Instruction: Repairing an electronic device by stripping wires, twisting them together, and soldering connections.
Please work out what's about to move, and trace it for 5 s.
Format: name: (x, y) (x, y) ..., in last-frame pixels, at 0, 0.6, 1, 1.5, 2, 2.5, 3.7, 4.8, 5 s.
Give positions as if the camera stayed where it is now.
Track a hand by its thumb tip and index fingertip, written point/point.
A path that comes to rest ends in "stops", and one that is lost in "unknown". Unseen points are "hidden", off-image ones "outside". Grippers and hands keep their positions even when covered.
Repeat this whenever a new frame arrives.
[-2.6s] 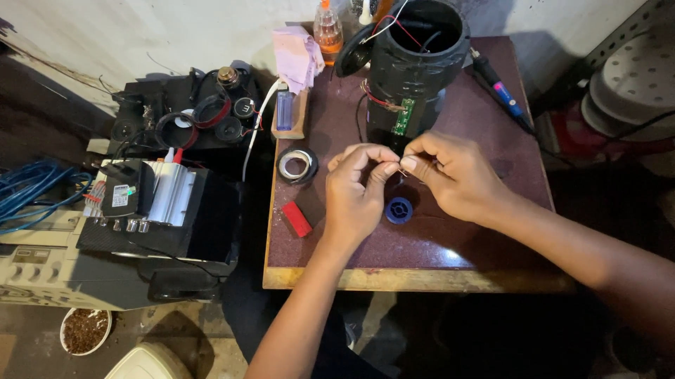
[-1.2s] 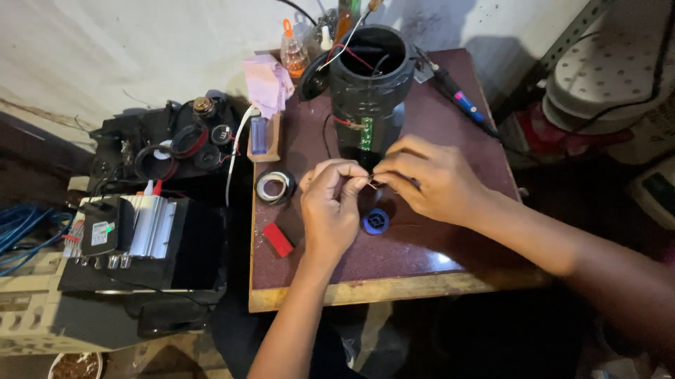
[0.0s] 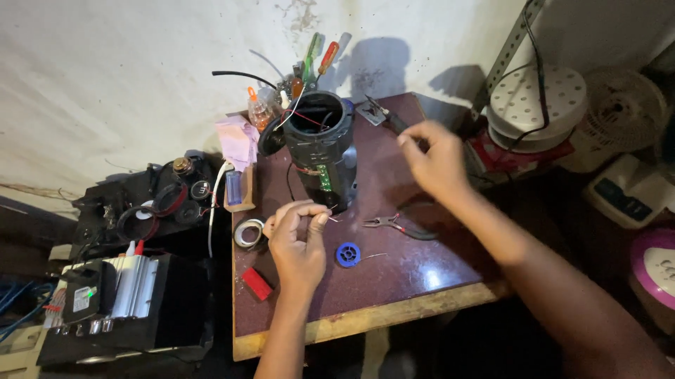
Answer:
soldering iron with blue and black handle: (401, 126) (422, 114) (437, 147) (441, 181) (436, 202) (427, 183) (460, 129) (414, 160) (414, 166)
blue solder wire spool: (347, 255) (347, 255) (347, 255) (347, 255) (347, 255) (348, 253) (339, 250) (323, 245) (324, 245)
pliers with black and red handles: (401, 222) (401, 222) (401, 222) (401, 222) (401, 222) (401, 222) (412, 175) (390, 162) (390, 162)
thin black wire with stripped end: (289, 184) (293, 186) (292, 182) (294, 185) (293, 197) stops
left hand: (326, 211)/(325, 215) (328, 212)/(327, 209) (327, 213)/(329, 210) (323, 220)/(328, 218) (319, 234)/(310, 217) (360, 262)/(358, 238) (409, 186)/(411, 190) (336, 251)/(331, 236) (337, 238)/(340, 230)
right hand: (404, 140)/(401, 137) (424, 123)/(430, 121) (448, 151)/(447, 142) (458, 185)/(457, 157) (444, 181)/(458, 176) (439, 164)/(435, 154) (489, 127)/(475, 129) (439, 139)/(425, 142) (435, 141)/(421, 144)

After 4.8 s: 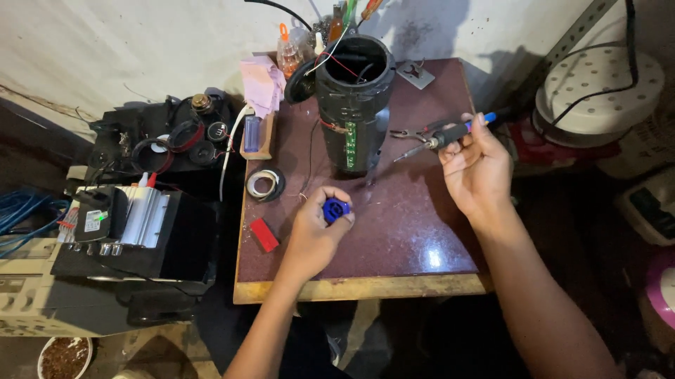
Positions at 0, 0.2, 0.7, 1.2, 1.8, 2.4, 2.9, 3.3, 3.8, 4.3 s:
soldering iron with blue and black handle: (448, 136) (448, 142) (441, 147) (434, 148) stops
left hand: (348, 219)/(346, 203) (352, 206)/(356, 199) (353, 196)/(355, 199) (357, 191)/(359, 196) stops
right hand: (482, 116)/(465, 117) (478, 118)/(460, 119) (466, 121)/(450, 129) (461, 122)/(449, 131) stops

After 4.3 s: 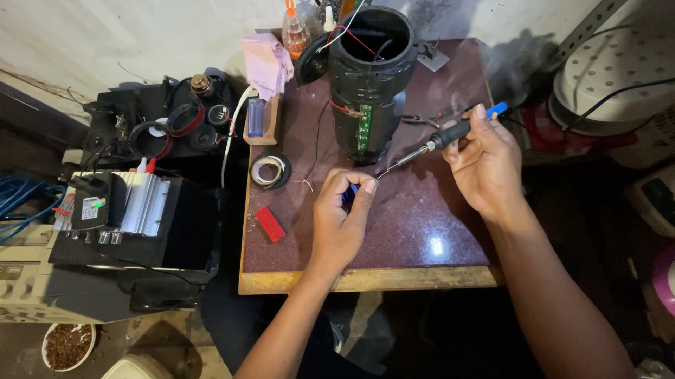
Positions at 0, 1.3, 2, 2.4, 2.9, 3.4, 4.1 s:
soldering iron with blue and black handle: (448, 135) (451, 134) (520, 102) (534, 83) (539, 35) outside outside
blue solder wire spool: (349, 196) (351, 197) (353, 208) (336, 209) (347, 215) (344, 194) (338, 166)
left hand: (371, 182)/(372, 185) (369, 184)/(369, 189) (366, 202)/(369, 202) (355, 196)/(359, 203) (361, 206)/(364, 207) (370, 177)/(368, 174) (396, 76)/outside
right hand: (478, 107)/(464, 118) (480, 106)/(465, 116) (580, 73)/(553, 75) (597, 50)/(569, 59) outside/(584, 1) outside outside

